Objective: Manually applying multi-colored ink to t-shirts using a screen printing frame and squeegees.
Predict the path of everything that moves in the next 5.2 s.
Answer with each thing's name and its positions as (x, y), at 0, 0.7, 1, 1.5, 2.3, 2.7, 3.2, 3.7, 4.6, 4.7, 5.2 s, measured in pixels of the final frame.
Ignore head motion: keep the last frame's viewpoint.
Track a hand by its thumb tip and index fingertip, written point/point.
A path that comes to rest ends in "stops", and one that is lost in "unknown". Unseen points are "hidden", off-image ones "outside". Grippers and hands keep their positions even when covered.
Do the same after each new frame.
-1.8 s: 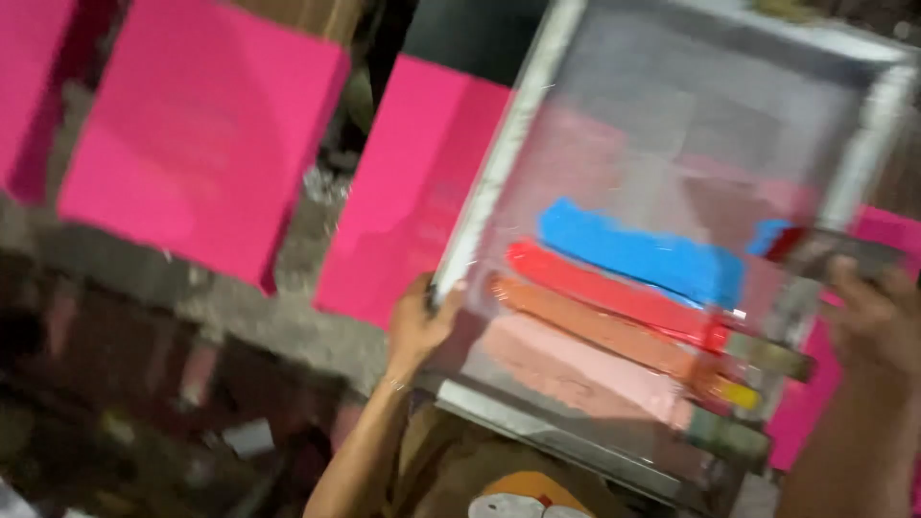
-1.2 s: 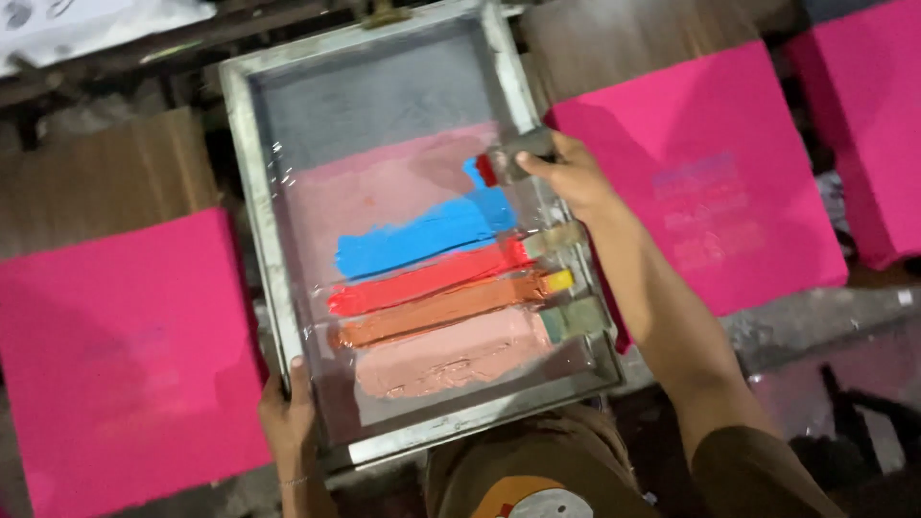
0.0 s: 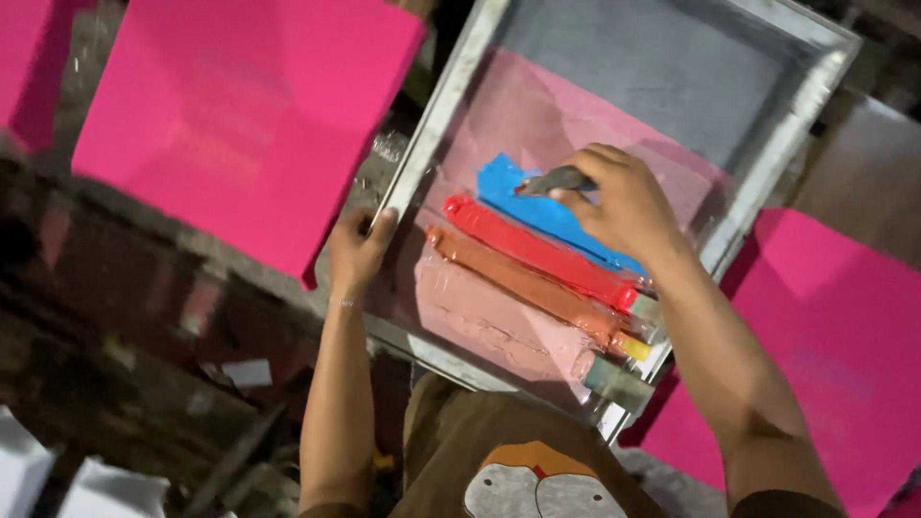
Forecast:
metal screen printing frame: (604, 194) (540, 181) (545, 180) (575, 180) (589, 156) (586, 151) (586, 156) (549, 182) (555, 167) (559, 167) (585, 154)
wide squeegee with red blade: (558, 183) (507, 187) (509, 195) (565, 220) (686, 220) (709, 247) (706, 238) stops
narrow wooden squeegee with pale green blade: (648, 311) (648, 311) (648, 311) (648, 311) (648, 311) (648, 311) (662, 293) (526, 219) (559, 250) (573, 258) (660, 266)
left hand: (391, 208)/(384, 221) (387, 208)/(381, 218) (386, 204)/(373, 228) (383, 201)/(379, 213) (386, 190)/(380, 204) (389, 184)/(387, 202) (387, 187)/(386, 202) (390, 195)/(383, 206) (384, 184)/(373, 213) (386, 183)/(374, 212) (391, 177)/(382, 192)
right hand: (556, 193)/(561, 179) (510, 182)/(495, 187) (529, 182)/(514, 200) (572, 204)/(573, 219) (687, 236)/(709, 226) (706, 247)/(748, 254) (651, 291)/(674, 299) (520, 228)/(506, 210) (596, 244)/(566, 254) (623, 251)/(575, 260) (647, 275)/(657, 252)

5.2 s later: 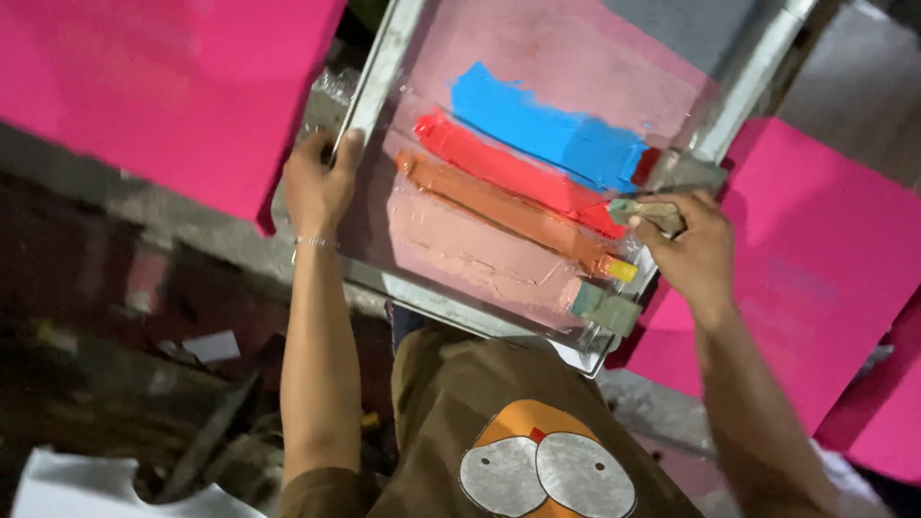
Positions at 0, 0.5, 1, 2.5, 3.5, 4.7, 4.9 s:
metal screen printing frame: (568, 98) (570, 92) (563, 99) (525, 114) (526, 118) (552, 120) (550, 119)
narrow wooden squeegee with pale green blade: (645, 214) (661, 232) (650, 229) stops
small yellow squeegee: (620, 269) (620, 269) (620, 269) (446, 184) (540, 230) (606, 237) (620, 269)
right hand: (632, 225)/(642, 200) (663, 238)/(709, 241) (646, 272)/(700, 267) (438, 174)/(428, 188) (549, 216)/(525, 237) (616, 241)/(601, 227) (627, 275)/(635, 260)

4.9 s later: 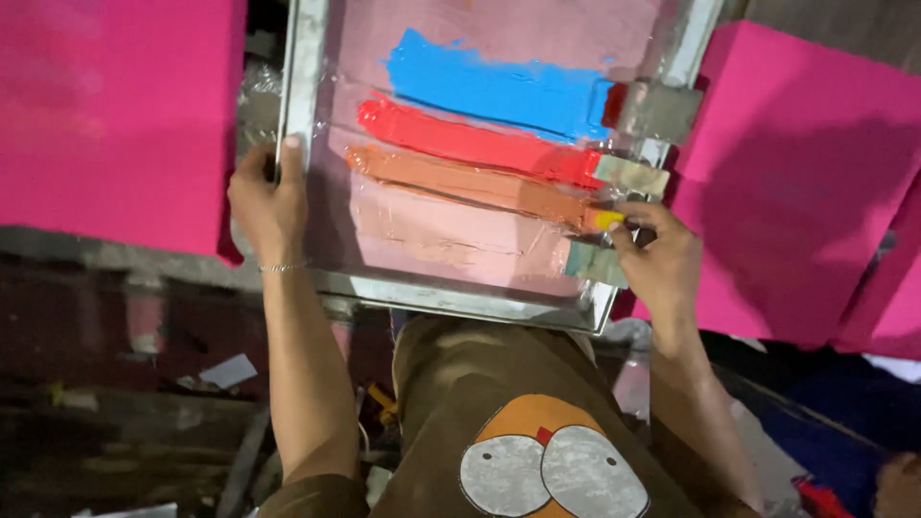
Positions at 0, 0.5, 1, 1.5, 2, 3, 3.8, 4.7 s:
metal screen printing frame: (497, 79) (488, 81) (487, 93) (464, 93) (472, 89) (501, 66) (555, 53) (523, 20)
medium squeegee with teal blade: (594, 263) (594, 263) (519, 248) (424, 211) (446, 219) (599, 262) (627, 258) (619, 250)
left hand: (292, 141)/(291, 158) (289, 142)/(287, 164) (307, 150)/(307, 160) (311, 140)/(307, 153) (306, 139)/(305, 157) (309, 142)/(297, 153) (313, 152)/(308, 159) (332, 124)/(317, 162)
right hand: (613, 229)/(618, 211) (609, 257)/(647, 244) (503, 264)/(499, 245) (436, 215)/(401, 231) (461, 211)/(426, 231) (591, 269)/(606, 256) (638, 264)/(644, 255) (637, 261)/(640, 248)

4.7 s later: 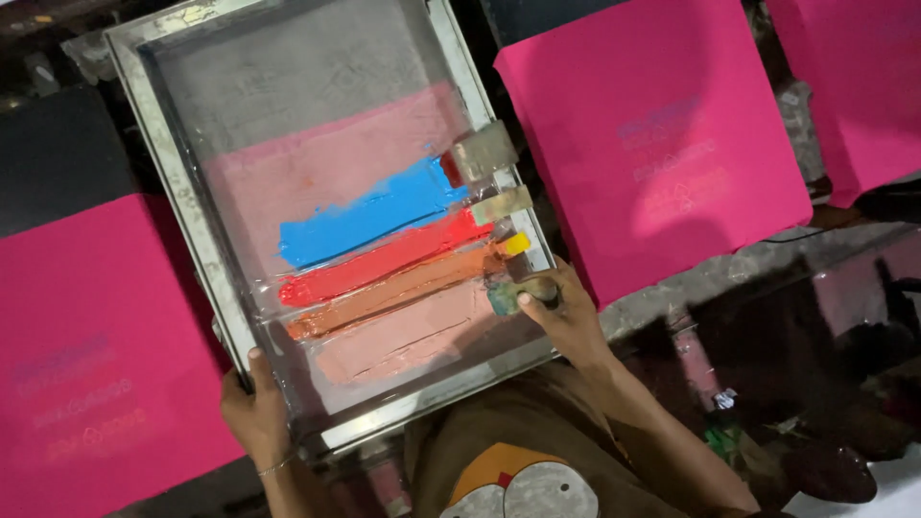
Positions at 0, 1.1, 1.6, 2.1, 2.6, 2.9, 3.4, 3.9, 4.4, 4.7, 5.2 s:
metal screen printing frame: (345, 201) (285, 272) (273, 280) (292, 274) (300, 266) (301, 255) (318, 251) (315, 234) (319, 244) (309, 253) (282, 271)
small yellow squeegee: (514, 245) (514, 245) (514, 245) (514, 245) (514, 245) (514, 245) (514, 245) (501, 267) (481, 274) (410, 296) (321, 341)
medium squeegee with teal blade: (521, 294) (309, 395) (309, 391) (347, 380) (398, 350) (425, 337) (504, 322) (493, 324) stops
left hand: (253, 352)/(262, 383) (193, 397)/(214, 410) (190, 390)/(210, 403) (199, 383)/(211, 398) (205, 393)/(210, 389) (192, 384)/(206, 390) (191, 398)/(203, 405) (192, 390)/(206, 405) (195, 392)/(209, 406) (197, 398)/(199, 405) (197, 393)/(212, 405)
right hand: (524, 298)/(526, 285) (290, 407)/(276, 425) (295, 390)/(283, 425) (321, 380)/(321, 410) (381, 371)/(387, 373) (404, 350)/(401, 355) (489, 335)/(508, 302) (483, 281)/(499, 270) (454, 288)/(462, 283) (384, 324)/(381, 315) (286, 360)/(301, 366)

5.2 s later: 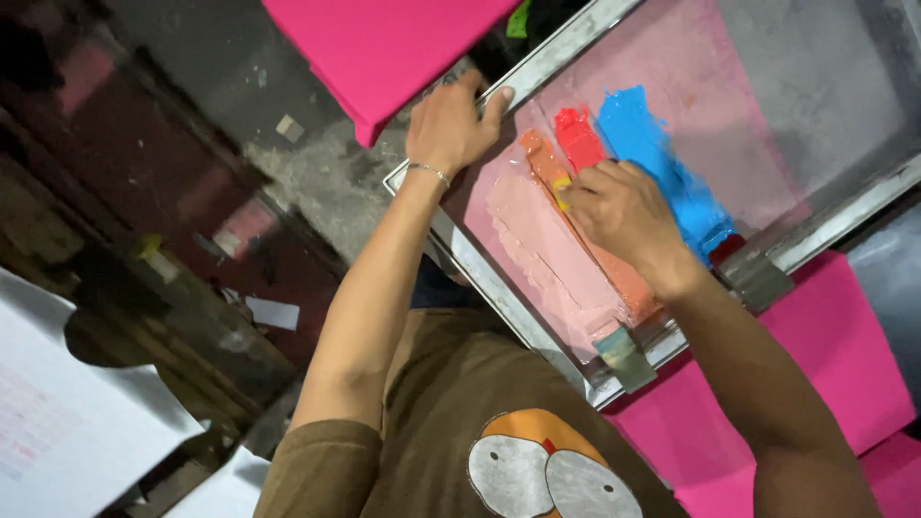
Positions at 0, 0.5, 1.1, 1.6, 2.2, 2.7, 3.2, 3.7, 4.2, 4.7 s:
metal screen printing frame: (684, 151) (679, 151) (681, 157) (681, 147) (693, 157) (710, 164) (709, 145) (710, 145) (715, 156) (693, 140)
narrow wooden squeegee with pale green blade: (711, 311) (711, 311) (711, 311) (711, 311) (711, 311) (711, 311) (711, 311) (708, 311) (683, 240) (596, 172)
small yellow squeegee: (561, 191) (565, 207) (633, 281) (557, 185) (633, 276) (667, 323) (666, 336) stops
right hand: (572, 182)/(570, 201) (605, 202)/(573, 208) (652, 270)/(637, 284) (598, 177)/(565, 187) (668, 271)/(639, 278) (676, 331)/(687, 323) (727, 323)/(773, 342) (717, 300)/(731, 309) (678, 239)/(696, 220) (604, 178)/(605, 175)

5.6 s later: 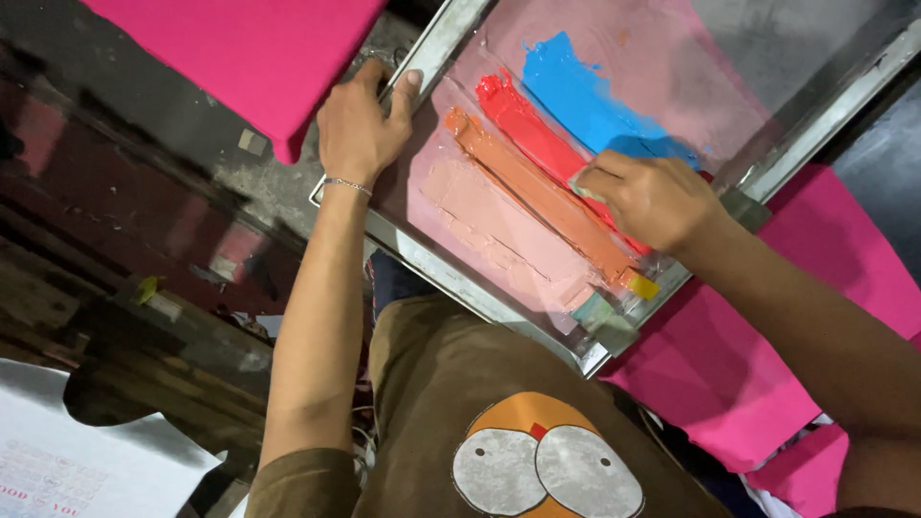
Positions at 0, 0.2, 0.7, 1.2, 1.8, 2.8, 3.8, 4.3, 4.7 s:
metal screen printing frame: (626, 101) (629, 103) (659, 95) (653, 82) (656, 78) (621, 101) (626, 109) (634, 98) (652, 94)
wide squeegee with red blade: (741, 207) (741, 207) (741, 207) (741, 207) (734, 188) (569, 86) (590, 142) (635, 173) (669, 184)
narrow wooden squeegee with pale green blade: (586, 186) (613, 208) (691, 217) (705, 250) (686, 263) stops
left hand: (412, 73)/(385, 100) (414, 74)/(391, 91) (424, 67)/(400, 75) (433, 66)/(409, 83) (425, 71)/(398, 93) (413, 90)/(385, 113) (411, 85)/(372, 115) (413, 79)/(386, 100) (413, 66)/(375, 99)
right hand: (625, 183)/(585, 187) (659, 208)/(614, 209) (689, 227)/(681, 211) (701, 251)/(731, 253) (735, 180)/(760, 191) (572, 81)/(573, 81) (638, 125)/(601, 145) (684, 168)/(639, 180) (688, 208)/(666, 193)

